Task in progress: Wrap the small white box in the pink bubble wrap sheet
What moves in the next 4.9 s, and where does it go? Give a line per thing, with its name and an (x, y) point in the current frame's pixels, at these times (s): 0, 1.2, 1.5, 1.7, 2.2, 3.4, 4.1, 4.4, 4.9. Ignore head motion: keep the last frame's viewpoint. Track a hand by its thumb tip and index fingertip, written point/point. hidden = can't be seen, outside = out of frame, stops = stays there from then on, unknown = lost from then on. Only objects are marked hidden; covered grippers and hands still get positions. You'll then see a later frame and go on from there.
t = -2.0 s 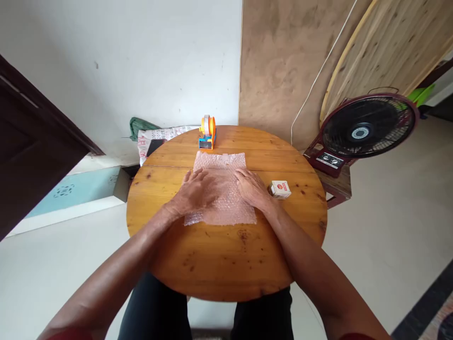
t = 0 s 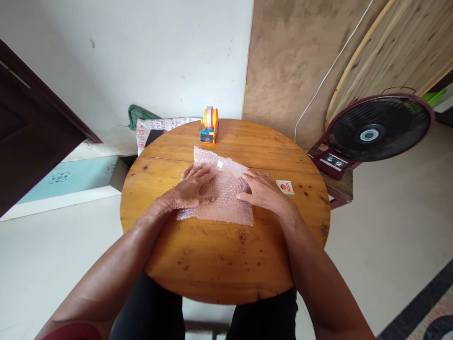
pink bubble wrap sheet: (220, 191) (212, 184) (208, 187) (210, 183) (213, 184) (217, 185) stops
small white box with red print: (285, 188) (207, 178) (179, 174) (197, 173) (228, 180) (224, 187) stops
left hand: (215, 198)/(217, 175) (222, 224)/(228, 195) (221, 220)/(228, 194) (222, 218)/(234, 187) (209, 192)/(222, 187) (205, 191)/(221, 181) (206, 191)/(222, 178) (206, 190)/(221, 178) (205, 226)/(215, 214)

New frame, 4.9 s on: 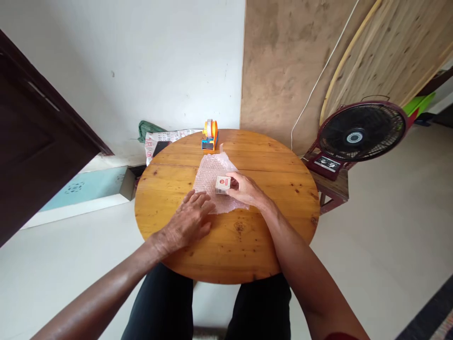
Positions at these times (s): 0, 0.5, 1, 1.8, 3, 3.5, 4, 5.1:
pink bubble wrap sheet: (218, 184) (224, 177) (219, 177) (221, 179) (218, 178) (217, 178) (218, 176) (225, 176)
left hand: (207, 219)/(215, 209) (220, 185)/(217, 189) (223, 180)/(216, 185) (223, 182)/(220, 178) (213, 184)/(211, 181) (212, 185)/(197, 186) (215, 185)/(208, 186) (224, 183)/(225, 183)
right hand: (229, 190)/(223, 177) (233, 176)/(230, 176) (230, 185)/(227, 184) (233, 182)/(236, 185) (225, 185)/(223, 188) (225, 186)/(224, 189) (225, 185)/(225, 189) (226, 186)/(220, 187)

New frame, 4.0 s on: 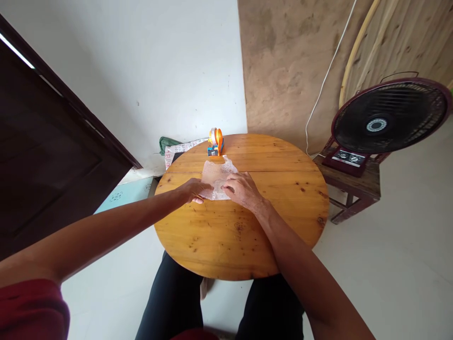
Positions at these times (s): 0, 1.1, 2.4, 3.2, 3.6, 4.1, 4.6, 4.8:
left hand: (216, 188)/(211, 189) (221, 184)/(223, 185) (223, 190)/(226, 188) (224, 189)/(226, 190) (226, 189)/(227, 190) (216, 193)/(219, 185) (224, 186)/(219, 186) (225, 186)/(220, 187)
right hand: (225, 187)/(226, 191) (225, 188)/(221, 189) (236, 186)/(239, 179) (230, 180)/(235, 174) (225, 179)/(228, 173) (228, 191)/(224, 175) stops

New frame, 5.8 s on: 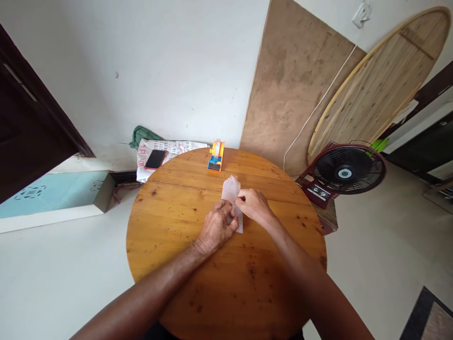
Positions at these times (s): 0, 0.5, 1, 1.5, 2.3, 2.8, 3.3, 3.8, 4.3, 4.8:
pink bubble wrap sheet: (232, 202) (232, 204) (232, 204) (232, 202) (235, 201) (231, 214) (230, 225) (225, 228) (235, 214) (235, 211)
left hand: (233, 218)/(233, 218) (233, 219)/(238, 209) (233, 218)/(239, 211) (233, 218)/(239, 212) (232, 218)/(239, 212) (232, 219)/(223, 191) (232, 225)/(232, 219) (214, 232)/(230, 219) (238, 220)/(237, 213) (238, 207)/(236, 210)
right hand: (237, 199)/(241, 206) (235, 201)/(231, 207) (235, 194)/(236, 192) (232, 195)/(236, 197) (235, 195)/(234, 190) (236, 214)/(236, 213) (237, 232)/(229, 225) (234, 247)/(229, 225) (238, 217)/(235, 209) (239, 221)/(236, 203)

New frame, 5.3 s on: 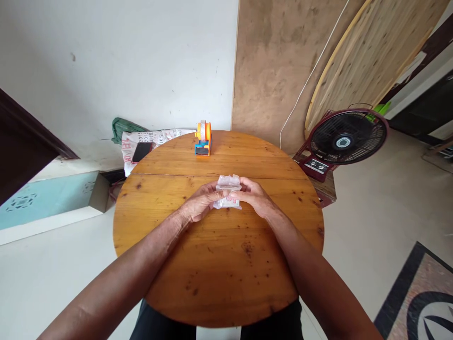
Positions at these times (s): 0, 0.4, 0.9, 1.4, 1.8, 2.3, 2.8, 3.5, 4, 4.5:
pink bubble wrap sheet: (228, 192) (226, 192) (225, 193) (222, 193) (219, 185) (223, 192) (223, 193) (224, 197) stops
small white box with red print: (228, 199) (227, 196) (226, 195) (224, 194) (220, 184) (224, 191) (224, 191) (226, 195) stops
left hand: (230, 192)/(236, 184) (230, 189)/(231, 181) (228, 187)/(228, 183) (227, 186)/(227, 182) (218, 177)/(218, 174) (223, 181)/(226, 181) (218, 179)/(214, 171) (225, 189)/(223, 180) (219, 183)/(216, 175) (217, 184)/(214, 179)
right hand: (231, 194)/(229, 184) (230, 191)/(227, 183) (230, 190)/(226, 181) (230, 190)/(222, 180) (226, 197)/(222, 193) (224, 199)/(224, 182) (227, 204)/(228, 176) (234, 200)/(228, 189) (244, 184)/(239, 185) (236, 190)/(234, 189)

